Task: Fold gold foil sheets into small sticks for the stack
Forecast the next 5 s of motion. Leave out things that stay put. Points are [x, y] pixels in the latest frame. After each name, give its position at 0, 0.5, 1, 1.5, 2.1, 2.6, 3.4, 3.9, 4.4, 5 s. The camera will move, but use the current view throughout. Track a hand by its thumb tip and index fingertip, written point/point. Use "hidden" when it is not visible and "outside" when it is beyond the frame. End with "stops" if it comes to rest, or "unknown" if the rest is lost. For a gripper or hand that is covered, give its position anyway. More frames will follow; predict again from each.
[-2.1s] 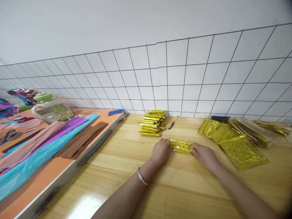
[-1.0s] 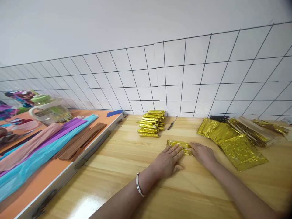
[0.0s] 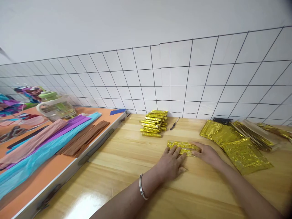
left hand: [187, 170]/[187, 154] [183, 161]/[184, 155] [182, 160]/[185, 152] [183, 160]/[183, 149] [179, 152]/[182, 148] [180, 154]/[180, 144] [180, 155]/[182, 148] [177, 150]/[177, 149] [177, 152]/[178, 150] [189, 175]/[186, 155]
right hand: [194, 151]/[192, 143] [195, 154]/[192, 149] [195, 153]/[193, 150] [195, 152]/[193, 147] [194, 151]/[192, 147] [195, 151]/[190, 144] [193, 151]/[193, 150] [193, 149]/[195, 151] [192, 148]/[195, 150] [193, 148]/[195, 149]

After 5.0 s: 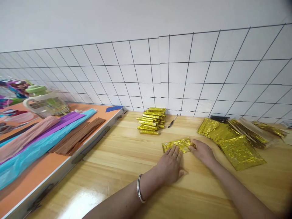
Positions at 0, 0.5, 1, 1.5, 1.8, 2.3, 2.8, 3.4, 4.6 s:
folded gold foil sheet: [177, 147] [178, 150] [177, 150] [174, 148] [174, 147] [174, 148] [174, 148] [174, 147] [171, 156]
left hand: [187, 172]/[183, 152] [179, 178]/[183, 156] [177, 181]/[174, 156] [177, 177]/[173, 155] [177, 176]/[172, 155] [171, 163]/[170, 158] [170, 164]/[171, 158] [170, 165]/[172, 155] [167, 164]/[171, 153]
right hand: [191, 146]/[192, 146] [176, 168]/[175, 150] [190, 175]/[187, 156] [176, 156]/[174, 145] [174, 155]/[174, 142] [175, 154]/[174, 142] [177, 154]/[173, 151] [177, 154]/[172, 148] [176, 158]/[174, 147]

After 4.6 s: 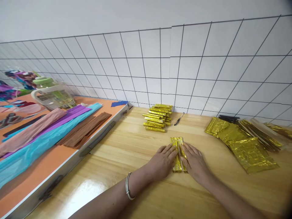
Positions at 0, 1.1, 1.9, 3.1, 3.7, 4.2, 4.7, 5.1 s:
left hand: [175, 163]/[179, 153] [176, 164]/[172, 158] [175, 160]/[179, 150] [176, 167]/[177, 149] [175, 167]/[178, 149] [175, 167]/[180, 150] [175, 167]/[179, 152] [173, 169]/[179, 153]

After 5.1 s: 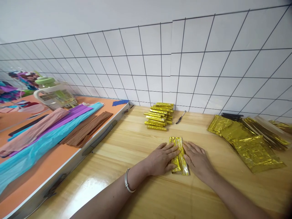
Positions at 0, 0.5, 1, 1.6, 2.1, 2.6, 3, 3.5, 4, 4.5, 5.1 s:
left hand: [176, 168]/[181, 152] [175, 168]/[183, 156] [179, 167]/[184, 156] [177, 175]/[184, 157] [178, 173]/[184, 158] [178, 174]/[186, 159] [178, 174]/[186, 160] [178, 173]/[185, 158] [181, 191]/[185, 165] [180, 153]/[183, 153] [187, 189]/[192, 163]
right hand: [186, 155]/[183, 144] [185, 155]/[183, 144] [185, 155]/[182, 144] [184, 161]/[183, 145] [182, 171]/[183, 145] [183, 168]/[181, 148] [183, 155]/[180, 142] [168, 136]/[168, 132] stops

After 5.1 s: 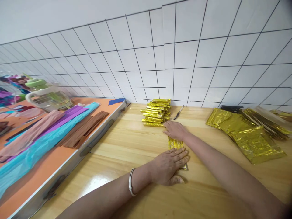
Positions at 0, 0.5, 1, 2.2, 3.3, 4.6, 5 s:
folded gold foil sheet: [177, 149] [177, 150] [175, 153] [175, 148] [172, 145] [179, 146] [179, 146]
left hand: [185, 184]/[190, 158] [190, 213]/[192, 168] unknown
right hand: [164, 132]/[166, 128] [166, 126]/[167, 124] [165, 143]/[164, 131] [177, 128]/[172, 123] [170, 150]/[164, 144] [180, 150]/[173, 138] [186, 156]/[179, 143]

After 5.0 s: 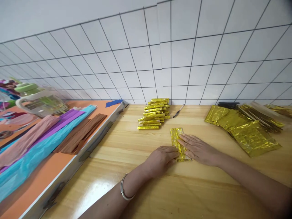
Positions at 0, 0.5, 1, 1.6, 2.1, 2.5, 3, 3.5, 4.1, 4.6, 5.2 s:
left hand: [176, 160]/[183, 156] [178, 157]/[180, 136] [179, 158]/[183, 137] stops
right hand: [187, 154]/[179, 141] [187, 155]/[181, 138] [186, 157]/[181, 134] [195, 169]/[188, 146] [196, 159]/[187, 156] [194, 159]/[188, 158] [195, 157]/[190, 158] [194, 157]/[189, 157] [190, 157]/[189, 158] stops

